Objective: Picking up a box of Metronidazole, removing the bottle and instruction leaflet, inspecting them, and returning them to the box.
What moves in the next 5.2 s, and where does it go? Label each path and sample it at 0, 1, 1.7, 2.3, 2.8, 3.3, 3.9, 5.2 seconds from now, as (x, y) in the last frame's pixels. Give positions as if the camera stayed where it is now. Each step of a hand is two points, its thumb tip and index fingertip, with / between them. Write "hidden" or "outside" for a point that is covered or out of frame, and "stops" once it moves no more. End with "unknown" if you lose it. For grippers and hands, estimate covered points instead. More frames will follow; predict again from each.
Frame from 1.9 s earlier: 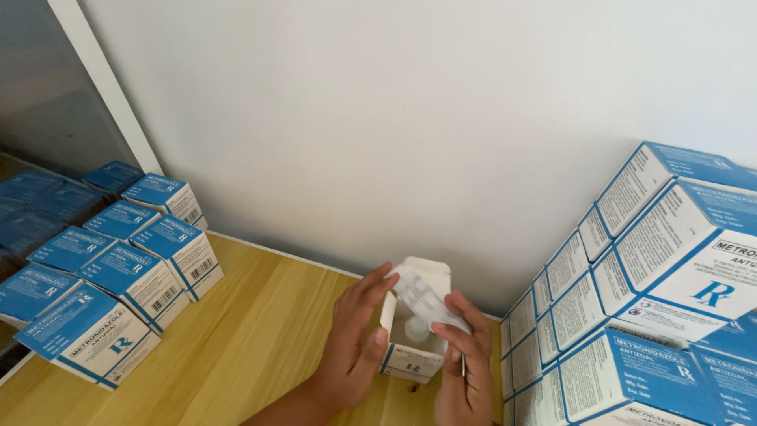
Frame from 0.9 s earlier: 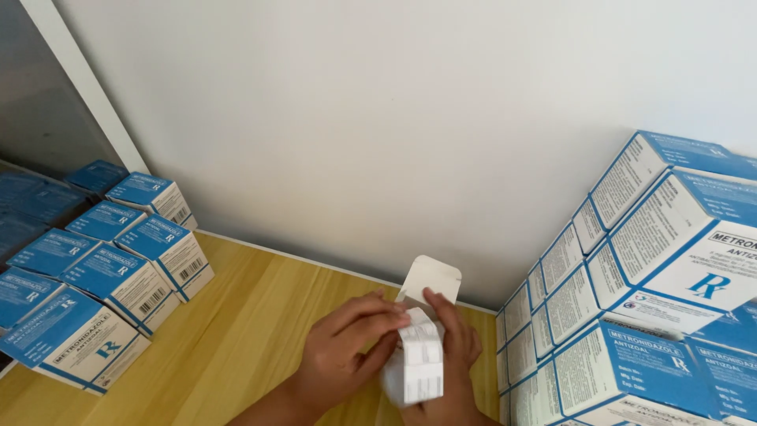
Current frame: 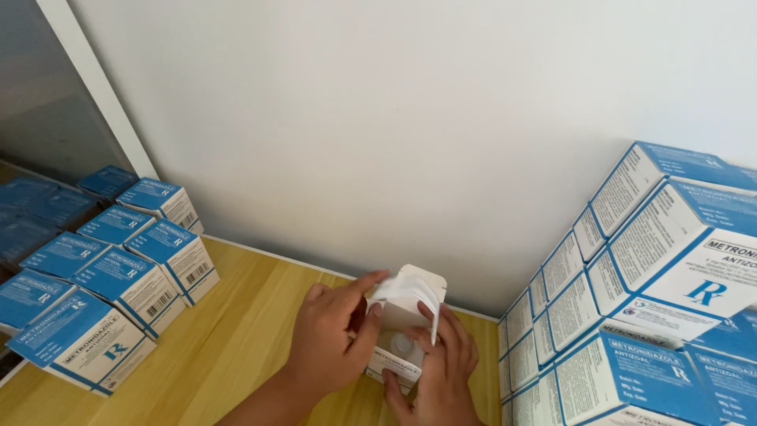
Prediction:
blue and white Metronidazole box: (402, 349) (391, 336) (384, 352) (386, 352) (384, 358) (381, 361) (384, 354) (390, 352)
folded white instruction leaflet: (412, 293) (410, 346) (408, 316) (400, 306) (393, 309) (393, 314) (391, 319) (390, 334)
left hand: (375, 316)/(385, 279) (405, 362)/(399, 308) (397, 322)/(389, 290) (395, 318)/(383, 287) (391, 317)/(387, 284) (385, 321)/(395, 291) (373, 326)/(397, 299) (383, 346)/(389, 323)
right hand: (390, 371)/(411, 326) (381, 383)/(383, 349) (388, 378)/(406, 328) (388, 378)/(402, 337) (376, 389)/(395, 366) (408, 370)/(432, 332) (398, 372)/(414, 340) (393, 376)/(409, 331)

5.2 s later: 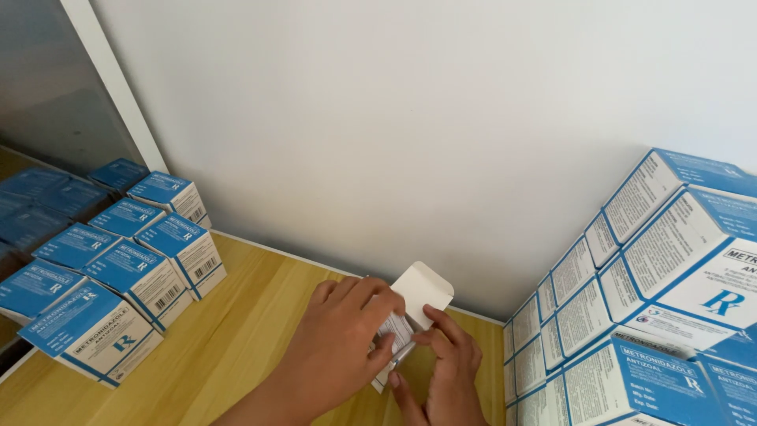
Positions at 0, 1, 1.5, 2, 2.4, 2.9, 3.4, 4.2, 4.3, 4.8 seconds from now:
left hand: (389, 343)/(395, 320) (389, 349)/(381, 335) (393, 338)/(380, 322) (388, 339)/(376, 331) (342, 274)/(351, 254) (377, 311)/(408, 318) (384, 334)/(400, 322) (376, 378)/(395, 321) (394, 384)/(412, 343) (399, 377)/(395, 330)
right hand: (397, 374)/(415, 329) (388, 387)/(400, 347) (388, 383)/(399, 348) (388, 388)/(401, 335) (389, 385)/(397, 325) (409, 370)/(408, 351) (418, 362)/(417, 333) (402, 372)/(404, 360) (386, 383)/(397, 360) (388, 393)/(396, 351)

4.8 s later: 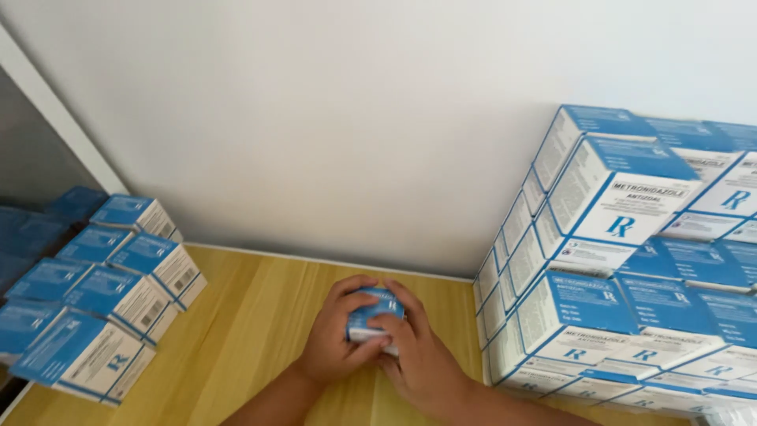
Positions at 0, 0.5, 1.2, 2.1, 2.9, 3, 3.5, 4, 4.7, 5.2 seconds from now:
blue and white Metronidazole box: (374, 319) (547, 340) (725, 231) (731, 228) hidden hidden hidden hidden hidden hidden
blue and white Metronidazole box: (162, 270) (162, 270) (162, 270) (162, 270) (174, 262) (180, 259) (382, 305) (377, 287) (383, 289) (386, 293)
left hand: (387, 340)/(377, 299) (403, 376)/(396, 302) (404, 362)/(405, 308) (398, 337)/(393, 293) (200, 265)/(169, 225) (209, 267)/(183, 225) (382, 341)/(371, 253) (387, 334)/(347, 252) (385, 341)/(347, 246) (382, 332)/(355, 250)
right hand: (380, 355)/(379, 317) (566, 404)/(614, 377) (714, 264)/outside (390, 411)/(398, 367) (368, 365)/(367, 317) (368, 365)/(368, 317) (379, 355)/(383, 292) (399, 320)/(400, 284) (402, 313)/(399, 285) (387, 330)/(410, 283)

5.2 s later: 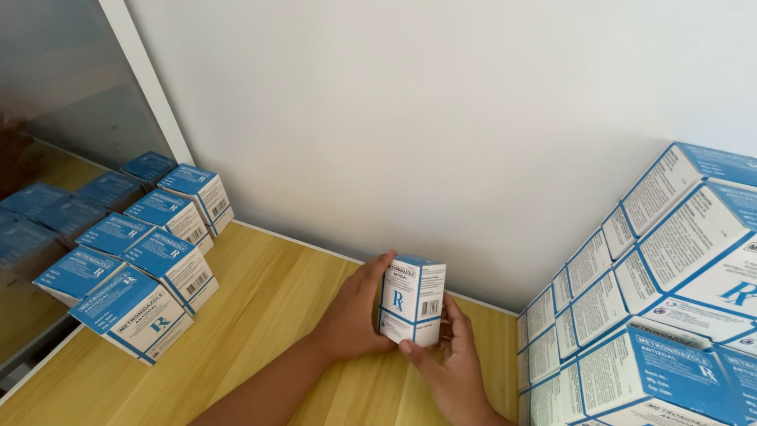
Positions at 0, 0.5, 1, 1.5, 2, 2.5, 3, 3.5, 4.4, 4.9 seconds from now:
blue and white Metronidazole box: (413, 302) (408, 305) (409, 304) (422, 308) (414, 308) (415, 309) (415, 301) (414, 317) (416, 319) (410, 325)
left hand: (403, 342)/(388, 252) (395, 349)/(386, 255) (403, 352)/(392, 255) (410, 342)/(405, 275) (407, 341)/(385, 256) (407, 352)/(387, 255) (407, 342)/(390, 253) (412, 374)/(403, 254) (383, 329)/(405, 270) (407, 346)/(419, 294)
right hand: (408, 341)/(439, 296) (399, 346)/(424, 292) (401, 347)/(429, 290) (403, 345)/(446, 295) (404, 342)/(441, 297) (403, 341)/(440, 298) (418, 335)/(443, 294) (407, 340)/(434, 304) (404, 349)/(433, 312) (428, 334)/(434, 316)

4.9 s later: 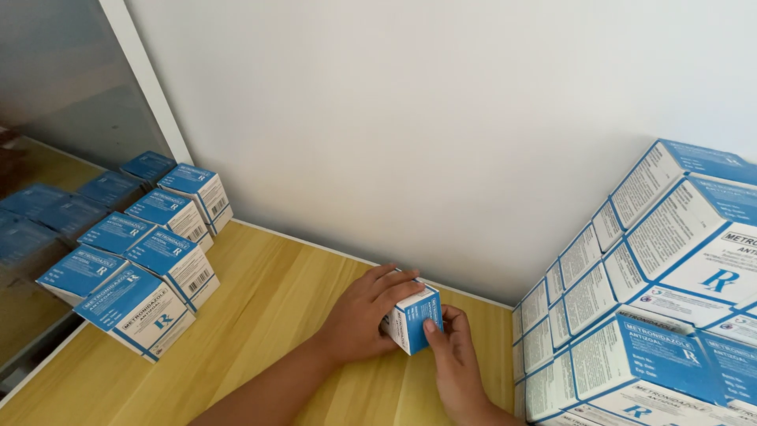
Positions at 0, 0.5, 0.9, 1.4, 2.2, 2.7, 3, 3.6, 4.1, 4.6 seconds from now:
blue and white Metronidazole box: (410, 316) (413, 319) (410, 316) (401, 310) (414, 322) (409, 323) (407, 322) (391, 314) stops
left hand: (408, 337)/(418, 287) (405, 343)/(424, 294) (402, 336)/(418, 289) (407, 332)/(400, 275) (421, 373)/(421, 278) (418, 356)/(413, 277) (423, 350)/(404, 286) (396, 316)/(388, 275) (370, 283)/(391, 283) (372, 276)/(388, 254)
right hand: (428, 326)/(434, 309) (416, 343)/(445, 295) (427, 340)/(448, 299) (448, 321)/(464, 300) (431, 328)/(421, 305) (424, 339)/(423, 301) (425, 341)/(419, 302) (406, 348)/(409, 306) (396, 349)/(403, 314) (394, 350)/(406, 315)

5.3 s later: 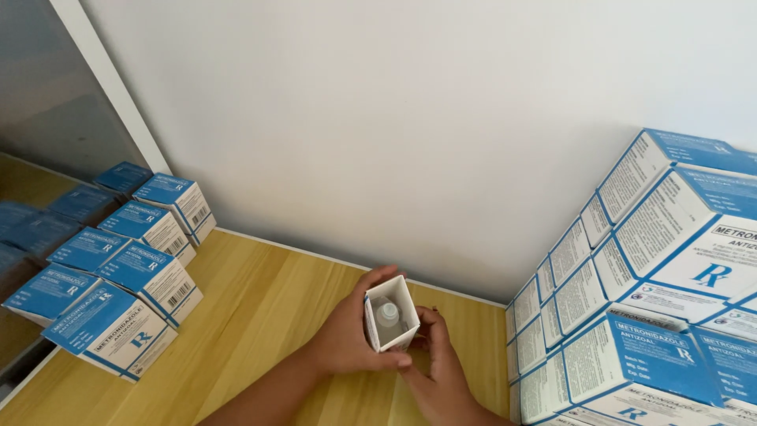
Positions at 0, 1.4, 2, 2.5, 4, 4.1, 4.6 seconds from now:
blue and white Metronidazole box: (389, 315) (381, 307) (358, 285) (366, 287) (369, 276) stops
clear plastic bottle: (389, 317) (395, 320) (398, 306) (395, 322) (399, 323) (408, 316) (419, 331)
folded white instruction leaflet: hidden hidden (359, 288) (376, 293) (433, 287) (433, 287) hidden
left hand: (406, 362)/(392, 267) (396, 330)/(390, 275) (383, 307)/(360, 253) (381, 309)/(362, 254) (369, 283)/(342, 238) (365, 285)/(329, 237) (413, 351)/(418, 305)
right hand: (395, 351)/(409, 311) (416, 340)/(414, 321) (446, 342)/(436, 320) (429, 330)/(431, 301) (393, 346)/(412, 315) (401, 338)/(415, 310) (429, 353)/(430, 306)

